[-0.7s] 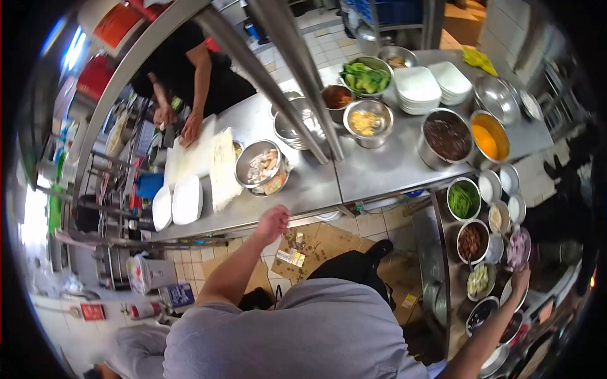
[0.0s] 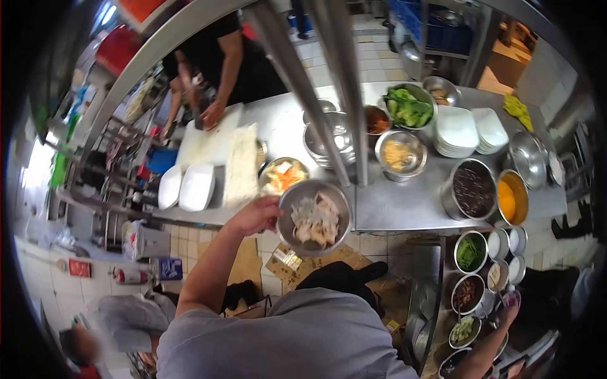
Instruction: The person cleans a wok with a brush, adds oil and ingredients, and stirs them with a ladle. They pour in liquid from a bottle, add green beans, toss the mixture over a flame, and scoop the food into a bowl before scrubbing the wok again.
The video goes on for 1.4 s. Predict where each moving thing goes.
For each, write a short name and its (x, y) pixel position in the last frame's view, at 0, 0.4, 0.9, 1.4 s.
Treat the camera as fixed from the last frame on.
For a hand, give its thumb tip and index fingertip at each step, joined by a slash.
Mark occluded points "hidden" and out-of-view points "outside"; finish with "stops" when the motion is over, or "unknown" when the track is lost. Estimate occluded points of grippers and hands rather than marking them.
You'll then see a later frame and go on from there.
steel bowl of raw meat and shrimp: (314, 218) (376, 269) (398, 295) outside
handful of chopped red onion: (510, 299) (504, 318) outside outside
left hand: (283, 210)/(290, 205) (359, 257)/(366, 254) (400, 290)/(405, 291) outside
right hand: (507, 297)/(512, 289) (516, 313)/(517, 313) unknown

